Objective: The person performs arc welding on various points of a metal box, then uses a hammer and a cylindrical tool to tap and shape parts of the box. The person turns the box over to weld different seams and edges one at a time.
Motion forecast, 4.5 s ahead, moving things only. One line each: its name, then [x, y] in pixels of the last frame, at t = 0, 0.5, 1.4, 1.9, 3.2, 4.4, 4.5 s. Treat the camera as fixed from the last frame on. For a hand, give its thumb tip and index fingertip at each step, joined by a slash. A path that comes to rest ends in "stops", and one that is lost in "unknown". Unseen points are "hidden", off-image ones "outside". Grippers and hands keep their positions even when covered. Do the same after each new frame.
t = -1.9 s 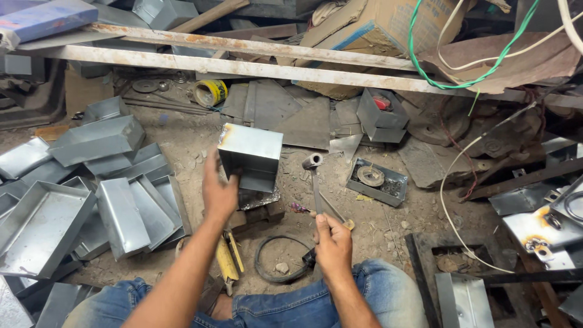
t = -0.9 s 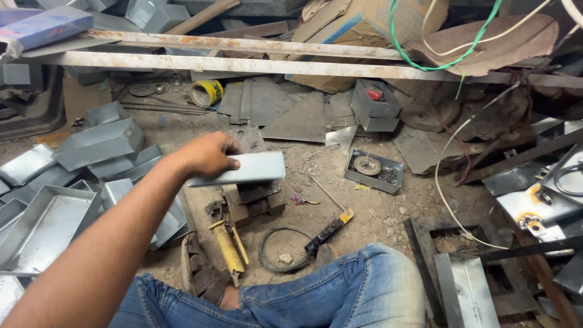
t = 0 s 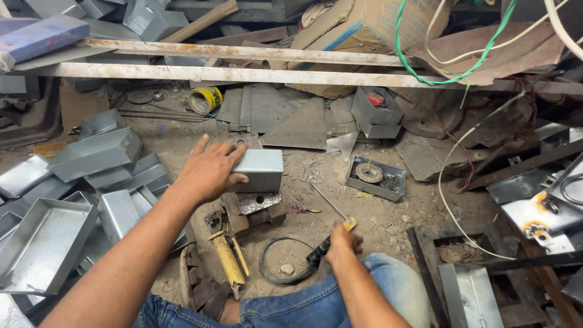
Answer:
yellow and black welding electrode holder: [333, 240] [331, 237] [365, 214] [378, 218] [355, 218] stops
left hand: [244, 180]/[244, 143] [247, 171]/[247, 128] [335, 228]/[333, 233] [332, 243]/[323, 247] [241, 168]/[242, 140] stops
right hand: [335, 220]/[357, 241] [332, 228]/[333, 231] [349, 224]/[372, 210] [354, 218]/[366, 210] [328, 224]/[344, 219] stops

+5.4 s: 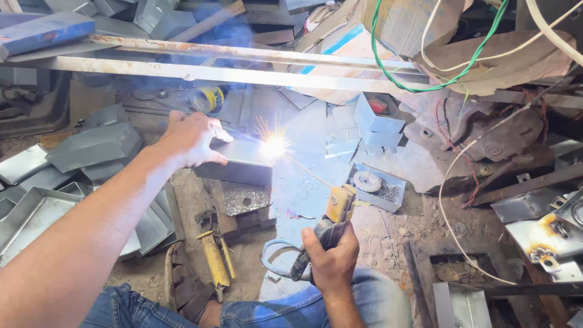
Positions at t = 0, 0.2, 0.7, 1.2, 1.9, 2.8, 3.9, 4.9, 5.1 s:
yellow and black welding electrode holder: [332, 226] [334, 226] [345, 227] [344, 229] [336, 247] [332, 245] [331, 243] stops
left hand: [223, 168]/[228, 142] [223, 165]/[229, 142] [225, 165]/[227, 141] [223, 166]/[227, 137] [309, 291]/[303, 263] [302, 283]/[298, 261] stops
right hand: [307, 230]/[323, 225] [308, 230]/[323, 223] [320, 229]/[336, 229] [316, 232]/[332, 231] [309, 252]/[328, 248] [304, 248]/[322, 244] stops

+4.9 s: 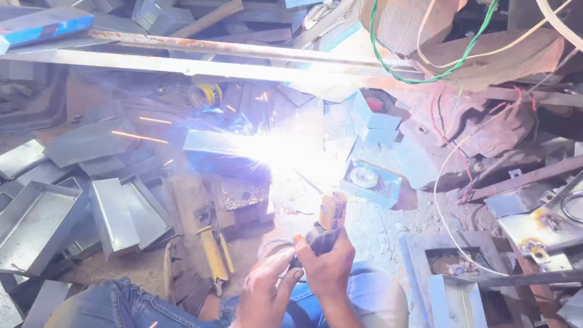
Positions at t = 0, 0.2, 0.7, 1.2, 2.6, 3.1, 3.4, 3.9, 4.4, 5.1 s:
yellow and black welding electrode holder: [325, 231] [327, 231] [324, 233] [326, 233] [329, 236] [330, 234] [333, 236] [333, 236] [332, 236] [342, 213]
left hand: [296, 273]/[292, 252] [296, 272]/[293, 250] [295, 274]/[292, 252] [297, 272]/[294, 251] [302, 283]/[297, 258] [301, 279]/[296, 256] [298, 282]/[298, 260] [302, 279]/[298, 257] [303, 279]/[298, 258] [234, 160]/[232, 116]
right hand: [299, 239]/[317, 233] [302, 239]/[319, 234] [297, 237]/[316, 232] [298, 238]/[315, 234] [302, 243]/[319, 241] [303, 242]/[318, 234] [308, 243]/[323, 237] [303, 240]/[322, 237] [303, 240]/[321, 237] [322, 211]/[331, 218]

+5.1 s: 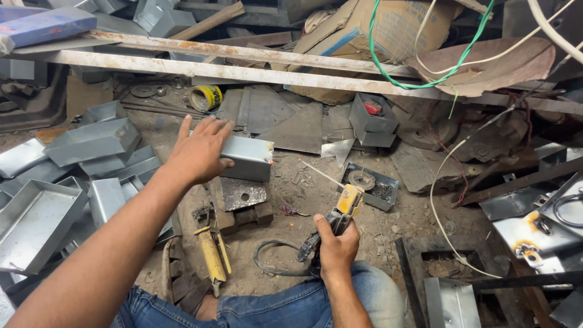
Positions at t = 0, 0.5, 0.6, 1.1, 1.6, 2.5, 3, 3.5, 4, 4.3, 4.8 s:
galvanized sheet-metal box: [231, 158] [227, 180] [230, 178] [231, 171] [232, 178] [237, 182] [236, 180] [230, 163] [236, 156] stops
yellow and black welding electrode holder: [339, 219] [339, 218] [340, 218] [341, 216] [341, 218] [344, 218] [345, 217] [343, 217] [342, 216] [339, 219] [332, 232]
left hand: [231, 163]/[231, 120] [219, 205]/[222, 181] [224, 207]/[225, 189] [251, 200]/[239, 191] [198, 181]/[195, 164] [223, 205]/[227, 203] [239, 187]/[248, 182] [250, 151]/[252, 141] [234, 167]/[249, 136] [241, 172]/[255, 131] [298, 277]/[292, 253]
right hand: [319, 216]/[327, 223] [319, 215]/[327, 222] [319, 215]/[327, 222] [320, 215]/[328, 220] [321, 215]/[328, 221] [323, 215]/[330, 220] [324, 215]/[331, 219] [324, 215]/[331, 220] [321, 216]/[328, 220] [315, 220]/[326, 224] [305, 232]/[322, 229]

